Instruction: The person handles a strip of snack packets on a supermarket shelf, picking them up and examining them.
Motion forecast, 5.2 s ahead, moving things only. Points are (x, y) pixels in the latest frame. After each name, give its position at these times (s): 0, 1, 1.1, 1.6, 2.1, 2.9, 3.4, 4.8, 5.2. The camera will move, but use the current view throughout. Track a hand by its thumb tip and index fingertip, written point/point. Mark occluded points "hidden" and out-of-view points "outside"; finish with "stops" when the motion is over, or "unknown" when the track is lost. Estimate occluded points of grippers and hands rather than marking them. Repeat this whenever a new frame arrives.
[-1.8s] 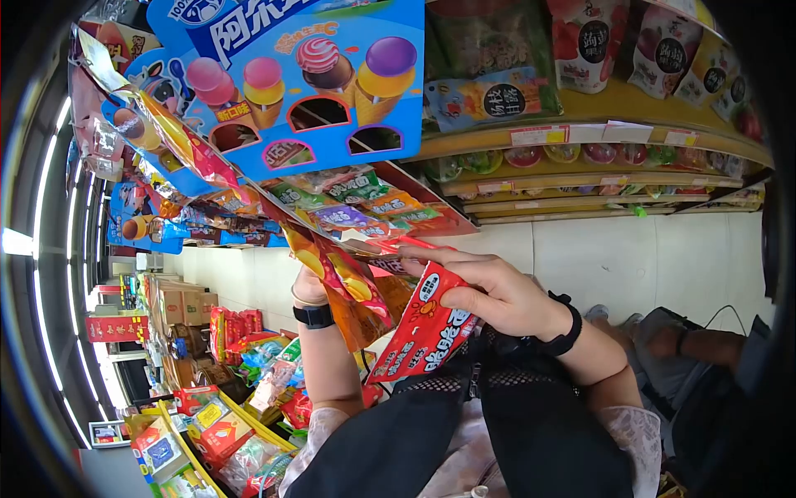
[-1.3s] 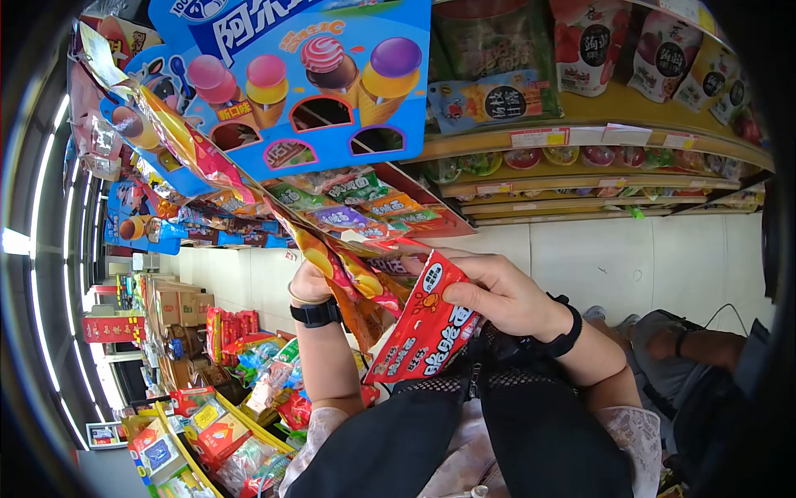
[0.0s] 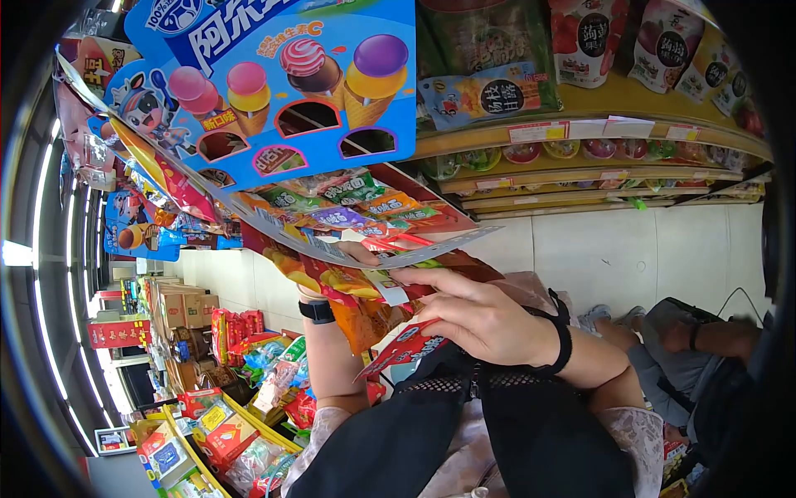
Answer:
red crispy noodle snack packet: (405, 349) (400, 323) (401, 323) (400, 322) (386, 323) (388, 321) (419, 304) (472, 268) (432, 301)
orange snack packet: hidden hidden hidden hidden hidden hidden (364, 303) (389, 289) (356, 315)
hanging strip of yellow-pink candy packets: (259, 234) (257, 229) (258, 231) (258, 234) (265, 226) (258, 232) (320, 170) (356, 147) (313, 210)
right hand: (429, 327)/(420, 316) (434, 302)/(423, 287) (436, 303)/(421, 285) (438, 304)/(419, 284) (424, 301)/(405, 282) (429, 303)/(411, 287) (441, 277)/(433, 270) (485, 240)/(481, 234) (461, 272)/(457, 263)

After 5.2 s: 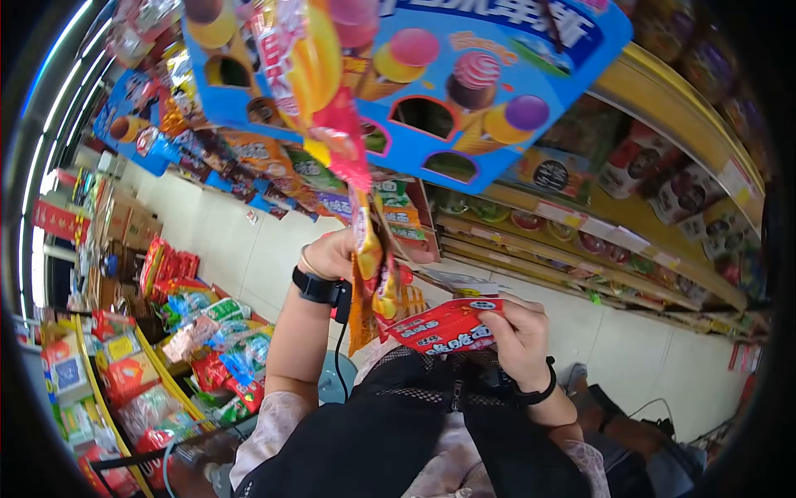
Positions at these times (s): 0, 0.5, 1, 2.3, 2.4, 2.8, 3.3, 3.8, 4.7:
red crispy noodle snack packet: (444, 329) (441, 336) (421, 344) (415, 353) (415, 353) (407, 353) (397, 346) (397, 349) (405, 346)
orange snack packet: (363, 319) (365, 328) (362, 332) (332, 333) (334, 335) (335, 333) (322, 326) (325, 325) (330, 319)
hanging strip of yellow-pink candy packets: (361, 199) (351, 198) (355, 187) (310, 202) (312, 204) (333, 185) (334, 176) (334, 174) (329, 188)
left hand: (354, 275)/(400, 252) (358, 283)/(398, 249) (364, 285)/(387, 266) (340, 272)/(376, 240) (342, 272)/(378, 241) (339, 284)/(365, 263) (328, 283)/(333, 291) (320, 284)/(325, 295) (337, 280)/(335, 281)
right hand: (481, 312)/(478, 303) (476, 322)/(475, 311) (462, 329)/(450, 313) (450, 341)/(437, 322) (448, 342)/(435, 324) (440, 347)/(430, 330) (429, 341)/(420, 322) (423, 346)/(412, 328) (436, 336)/(425, 319)

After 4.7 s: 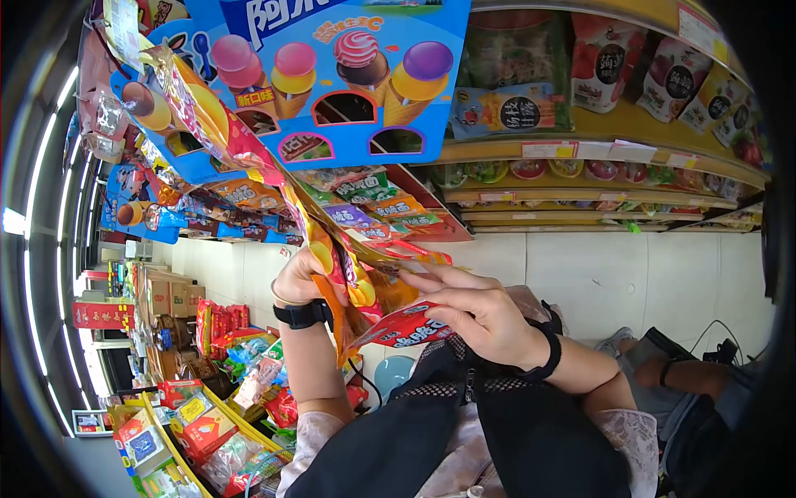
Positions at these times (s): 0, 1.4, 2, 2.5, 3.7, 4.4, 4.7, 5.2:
red crispy noodle snack packet: (403, 327) (402, 323) (405, 317) (412, 318) (474, 283) (487, 296) (465, 334) (513, 291)
orange snack packet: (342, 320) (340, 312) (340, 316) (338, 317) (373, 305) (413, 317) (408, 326) (419, 334)
hanging strip of yellow-pink candy packets: (296, 203) (296, 214) (297, 215) (295, 212) (336, 159) (345, 159) (330, 163) (311, 205)
left hand: (339, 283)/(337, 284) (343, 302)/(353, 274) (337, 302)/(348, 275) (330, 283)/(340, 275) (338, 281)/(344, 284) (397, 305)/(402, 298) (409, 313)/(413, 310) (393, 314)/(394, 312)
right hand: (432, 310)/(417, 296) (438, 309)/(422, 279) (439, 300)/(423, 271) (441, 292)/(433, 278) (480, 245)/(469, 253) (487, 252)/(473, 258) (473, 301)/(463, 306) (532, 261)/(515, 253)

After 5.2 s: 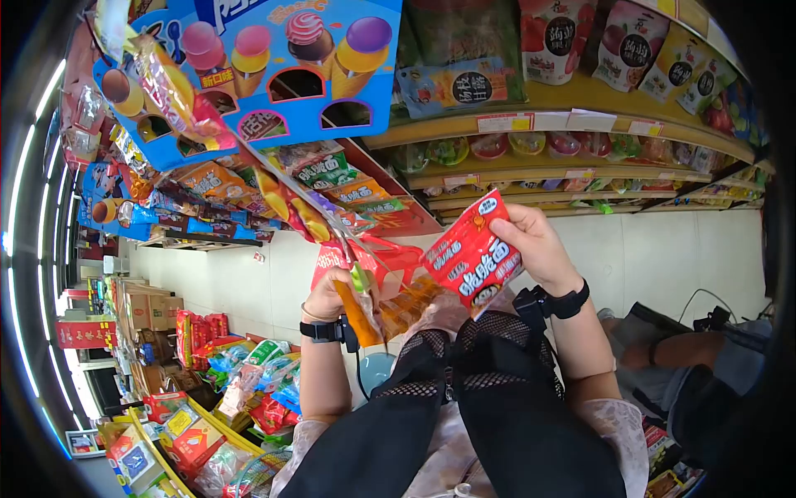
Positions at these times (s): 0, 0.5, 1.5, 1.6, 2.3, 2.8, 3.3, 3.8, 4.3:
red crispy noodle snack packet: (475, 255) (396, 270) (386, 237) (387, 237) (381, 246) (377, 243) (376, 239) (382, 227) (385, 229)
hanging strip of yellow-pink candy packets: (271, 184) (270, 182) (273, 175) (275, 174) (261, 186) (266, 184) (271, 182) (280, 171) (275, 172)
left hand: (358, 292)/(359, 291) (346, 274)/(357, 273) (355, 279)/(362, 271) (353, 282)/(361, 273) (358, 281)/(369, 282) (359, 277)/(367, 278) (361, 286)/(363, 288) (350, 284)/(361, 273) (356, 279)/(368, 271)
right hand: (492, 223)/(474, 218) (417, 273)/(417, 265) (402, 228)/(403, 219) (403, 226)/(404, 216) (398, 240)/(401, 235) (395, 247)/(401, 237) (386, 237)/(384, 212) (398, 212)/(401, 201) (400, 220)/(400, 201)

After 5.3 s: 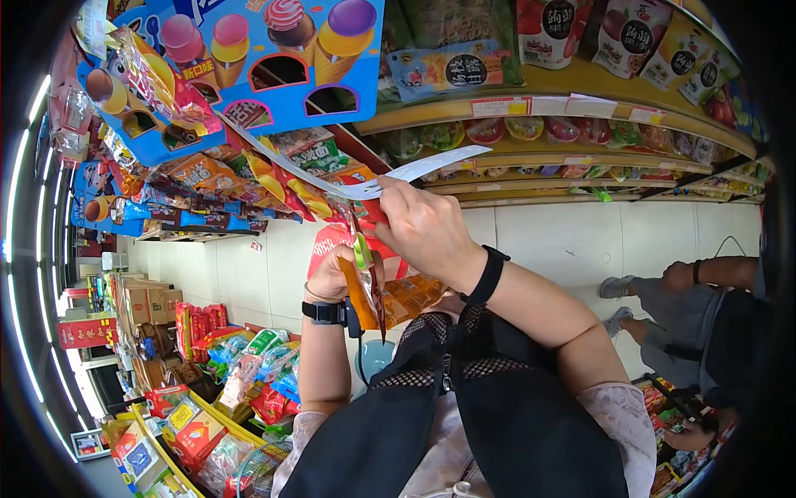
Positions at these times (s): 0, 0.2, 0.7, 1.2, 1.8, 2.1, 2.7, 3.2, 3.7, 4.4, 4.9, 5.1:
red crispy noodle snack packet: (372, 219) (374, 219) (376, 219) (375, 218) (384, 226) (377, 225) (375, 222) (380, 224) (381, 223) (398, 237) hidden hidden
orange snack packet: (393, 300) (394, 300) (393, 300) (393, 300) (394, 302) (393, 301) (390, 303) (390, 302) (392, 302) (396, 300) (372, 277) (359, 260)
hanging strip of yellow-pink candy packets: (257, 166) (258, 166) (260, 163) (268, 163) (267, 162) (265, 162) (262, 158) (264, 154) (264, 155) (257, 148) (272, 128) (280, 128)
left hand: (357, 265)/(366, 262) (357, 265)/(368, 261) (357, 268)/(364, 265) (345, 275)/(356, 267) (348, 272)/(359, 268) (345, 272)/(358, 265) (338, 265)/(355, 260) (338, 264)/(352, 263) (339, 267)/(354, 260) (338, 278)/(346, 282) (354, 265)/(359, 264) (328, 254)/(330, 254)
right hand: (384, 219)/(392, 195) (384, 216)/(393, 194) (390, 213)/(398, 194) (397, 211)/(392, 183) (394, 207)/(389, 197) (386, 203)/(385, 192) (371, 197)/(371, 188) (376, 195)/(375, 184) (383, 194)/(376, 184) (386, 199)/(382, 188) (397, 189)/(398, 178) (403, 183)/(397, 172)

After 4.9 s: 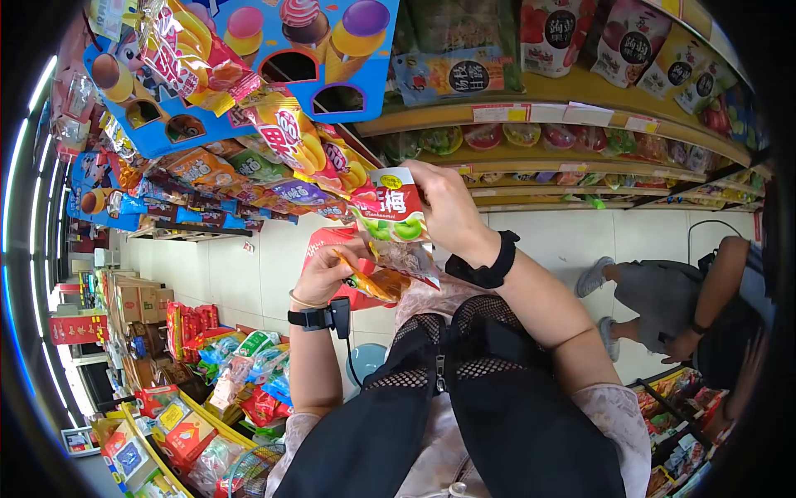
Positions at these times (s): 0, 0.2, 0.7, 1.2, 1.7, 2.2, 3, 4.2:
red crispy noodle snack packet: hidden hidden hidden hidden (422, 186) (415, 206) hidden (429, 218)
orange snack packet: (371, 278) (358, 260) (393, 290) (457, 294) (470, 289) (433, 266) (419, 244) (420, 252)
hanging strip of yellow-pink candy packets: (277, 124) (286, 124) (288, 123) (293, 116) (312, 115) (303, 115) (276, 138) (277, 142)
left hand: (354, 265)/(358, 264) (327, 254)/(329, 254) (398, 260)/(390, 250) (461, 271)/(440, 223) (478, 263)/(449, 216) (416, 236)/(406, 220) (393, 214)/(398, 198) (387, 218)/(412, 202)
right hand: (399, 190)/(401, 179) (406, 184)/(400, 172) (403, 182)/(397, 173) (409, 170)/(405, 161) (409, 163)/(405, 156) (412, 174)/(409, 168) (419, 189)/(415, 178) (426, 212)/(440, 204)

